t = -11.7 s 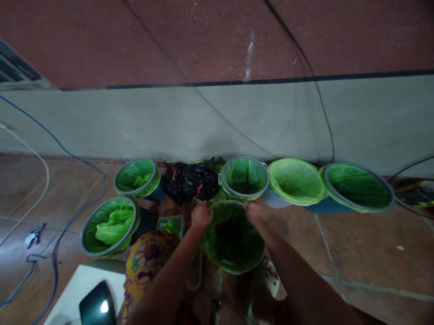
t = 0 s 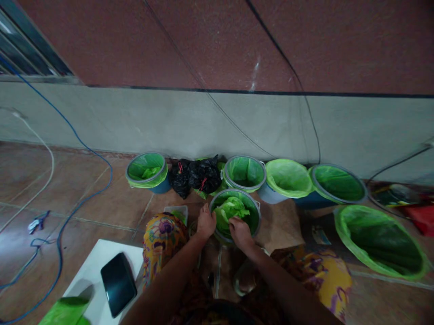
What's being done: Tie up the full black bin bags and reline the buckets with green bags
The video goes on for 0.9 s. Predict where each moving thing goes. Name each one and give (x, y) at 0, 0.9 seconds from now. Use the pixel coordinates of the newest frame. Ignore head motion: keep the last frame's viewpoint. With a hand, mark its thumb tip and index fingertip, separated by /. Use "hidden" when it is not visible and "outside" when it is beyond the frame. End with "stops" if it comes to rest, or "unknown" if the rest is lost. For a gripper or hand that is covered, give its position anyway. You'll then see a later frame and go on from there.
left hand: (213, 213)/(208, 206) (222, 225)/(225, 218)

